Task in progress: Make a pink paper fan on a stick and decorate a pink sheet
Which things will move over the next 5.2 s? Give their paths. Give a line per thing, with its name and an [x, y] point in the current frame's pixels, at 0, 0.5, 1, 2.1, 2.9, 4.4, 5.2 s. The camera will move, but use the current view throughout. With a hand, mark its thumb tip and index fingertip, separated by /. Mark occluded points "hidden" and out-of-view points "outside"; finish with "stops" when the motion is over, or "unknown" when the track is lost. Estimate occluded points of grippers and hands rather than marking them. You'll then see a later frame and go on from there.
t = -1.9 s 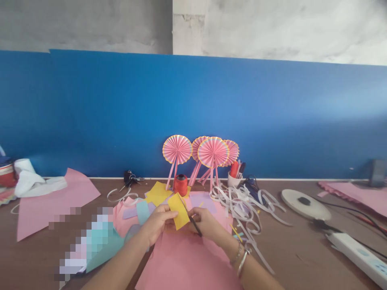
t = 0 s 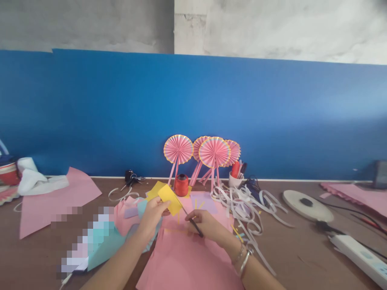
small yellow paper piece: [170, 199] [169, 199] [170, 199] [172, 202] [177, 206] [170, 200] [170, 201]
left hand: [173, 200]/[174, 199] [173, 200]/[174, 200] [173, 201]/[173, 200] [174, 203]/[174, 203] [178, 208]/[180, 205] [174, 202]/[173, 201] [174, 202]/[173, 201]

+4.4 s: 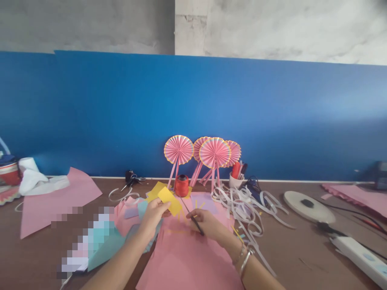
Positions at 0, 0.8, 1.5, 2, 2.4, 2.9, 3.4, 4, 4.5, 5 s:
small yellow paper piece: [170, 201] [170, 201] [170, 201] [170, 201] [171, 202] [175, 206] [176, 207] [180, 212] [174, 206] [169, 201]
left hand: [174, 202]/[173, 202] [174, 202]/[174, 202] [173, 203]/[173, 202] [173, 203]/[173, 201] [173, 203]/[173, 202] [178, 207]/[178, 206] [178, 208]/[179, 206] [184, 213]/[186, 212] [178, 207]/[177, 206] [173, 202]/[173, 202]
right hand: [186, 225]/[187, 218] [183, 229]/[185, 224] [184, 229]/[185, 224] [187, 229]/[187, 225] [189, 231]/[187, 227] [187, 232]/[186, 225] [185, 231]/[187, 225] [188, 231]/[187, 224] [188, 225]/[188, 223] [185, 231]/[185, 225]

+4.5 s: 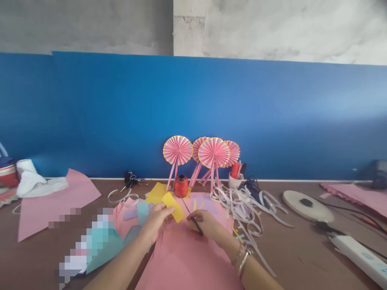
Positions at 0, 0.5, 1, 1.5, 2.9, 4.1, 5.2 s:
small yellow paper piece: [174, 207] [169, 201] [169, 202] [169, 202] [172, 205] [175, 209] [160, 200]
black-handled scissors: [192, 217] [189, 221] [189, 221] [189, 222] [189, 219] [190, 219] [205, 203]
left hand: [177, 207]/[176, 207] [173, 203]/[172, 203] [174, 203]/[173, 203] [173, 204]/[173, 203] [176, 205]/[176, 203] [181, 207]/[181, 206] [160, 203]/[163, 198]
right hand: [187, 226]/[187, 224] [184, 232]/[185, 226] [186, 232]/[185, 225] [187, 231]/[186, 225] [193, 229]/[188, 224] [195, 230]/[187, 226] [207, 210]/[207, 206]

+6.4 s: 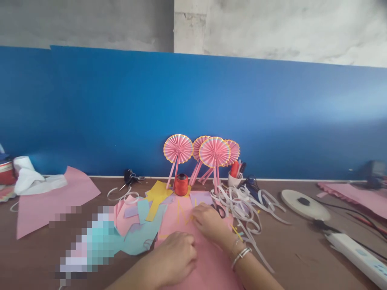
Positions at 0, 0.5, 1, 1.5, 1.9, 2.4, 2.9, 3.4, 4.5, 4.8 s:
pink sheet with yellow edging: [198, 263] [194, 261] [185, 267] stops
thin yellow paper strip: [190, 219] [190, 220] [193, 216] [191, 218] [187, 229] [187, 232] [187, 232] [187, 232] [190, 235] [192, 236]
left hand: [194, 261]/[191, 269] [185, 256]/[181, 270] [188, 216]/[187, 217] [182, 215]/[184, 219] [178, 231]/[182, 234] stops
right hand: [197, 218]/[194, 222] [200, 220]/[196, 223] [194, 217]/[190, 219] [196, 218]/[194, 224] [199, 229]/[197, 236] [196, 233]/[195, 237] [195, 233]/[194, 238] [193, 232]/[194, 238] [200, 231]/[207, 238] [204, 233]/[211, 238]

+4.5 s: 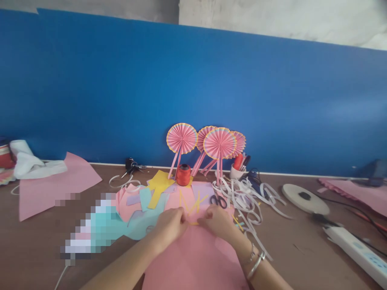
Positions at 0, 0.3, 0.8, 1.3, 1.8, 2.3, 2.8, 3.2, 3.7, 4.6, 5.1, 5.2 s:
thin yellow paper strip: [192, 223] [194, 225] [194, 225] [194, 224] [195, 225] [201, 225] [207, 226] [210, 229] [210, 227] [209, 228] [207, 219] [206, 218]
left hand: [181, 222]/[184, 223] [181, 222]/[184, 224] [181, 222]/[184, 223] [180, 222]/[183, 223] [177, 220]/[180, 223] [206, 250]/[218, 246] [207, 250]/[208, 256] [204, 248]/[208, 254] [203, 248]/[209, 253] [202, 250]/[210, 247] [200, 252]/[212, 245] [200, 253]/[213, 243]
right hand: [202, 220]/[209, 227] [205, 222]/[213, 227] [206, 224]/[211, 229] [207, 224]/[212, 224] [231, 211]/[230, 218] [235, 217]/[234, 218] [219, 223]/[212, 223] [218, 227]/[215, 223] [220, 226]/[215, 222] [221, 229]/[215, 226] [222, 230]/[222, 234] [221, 229]/[222, 234]

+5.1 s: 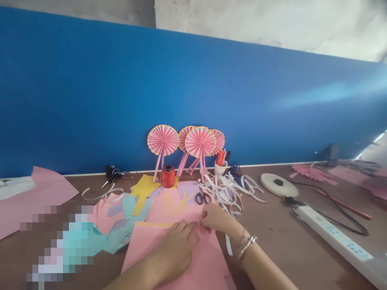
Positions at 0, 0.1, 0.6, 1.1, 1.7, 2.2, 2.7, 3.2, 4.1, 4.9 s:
pink sheet with yellow edging: [169, 259] [169, 259] [174, 251] [177, 243] [178, 249] [180, 251] [180, 251] [179, 254] [175, 251] [175, 251]
thin yellow paper strip: [192, 217] [191, 216] [188, 208] [188, 204] [188, 216] stops
left hand: [187, 250]/[199, 241] [187, 251]/[199, 240] [185, 240]/[195, 240] [173, 211]/[177, 208] [176, 215]/[178, 213] [176, 221]/[177, 224] [178, 223]/[181, 232] [186, 237]/[188, 239] [171, 209]/[171, 215] [119, 223]/[125, 226]
right hand: [208, 225]/[207, 229] [206, 224]/[207, 229] [199, 212]/[198, 215] [201, 204]/[200, 206] [207, 195]/[201, 196] [224, 217]/[221, 218] [225, 213]/[219, 215] [211, 197]/[203, 194] [193, 204]/[190, 203] [203, 198]/[203, 200]

